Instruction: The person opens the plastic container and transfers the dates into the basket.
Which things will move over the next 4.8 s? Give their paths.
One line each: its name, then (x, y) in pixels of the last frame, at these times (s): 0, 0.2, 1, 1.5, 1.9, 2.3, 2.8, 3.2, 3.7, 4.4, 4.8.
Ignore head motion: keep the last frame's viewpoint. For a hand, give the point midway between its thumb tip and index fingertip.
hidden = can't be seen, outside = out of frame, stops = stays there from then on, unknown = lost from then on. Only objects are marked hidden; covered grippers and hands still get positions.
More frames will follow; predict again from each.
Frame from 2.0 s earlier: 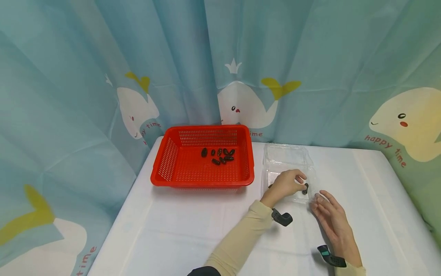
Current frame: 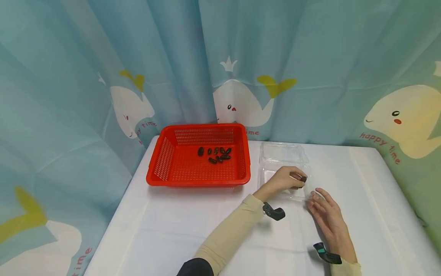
dark brown date: (303, 179) (298, 177) (256, 156) (227, 148) (211, 142) (199, 141) (193, 147) (192, 151) stops
left hand: (306, 182) (301, 180) (258, 157) (227, 148) (208, 142) (198, 141) (193, 147) (191, 150) (190, 150) (205, 140) (230, 148)

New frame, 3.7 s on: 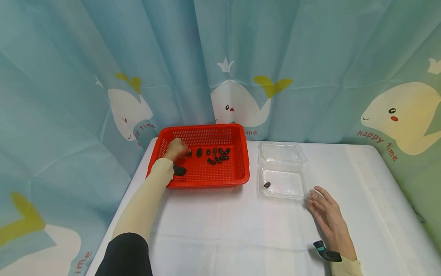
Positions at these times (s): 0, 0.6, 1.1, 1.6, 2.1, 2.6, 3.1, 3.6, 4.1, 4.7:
dark brown date: (267, 185) (267, 185) (267, 185) (267, 185) (267, 185) (267, 185) (267, 185) (268, 188) (270, 187) (281, 170)
left hand: (188, 151) (203, 141) (228, 149) (249, 161) (268, 174) (273, 181) (272, 185) (268, 188) (268, 188) (280, 171)

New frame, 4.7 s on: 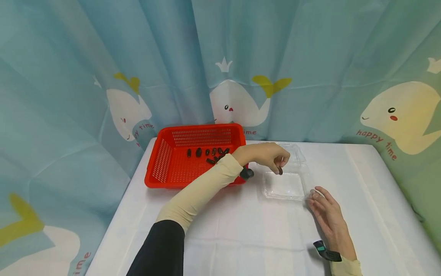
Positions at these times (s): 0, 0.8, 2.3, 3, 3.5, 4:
dark brown date: (280, 170) (270, 161) (215, 156) (204, 160) (201, 164) hidden
left hand: (279, 171) (268, 162) (215, 158) (203, 161) (199, 164) unknown

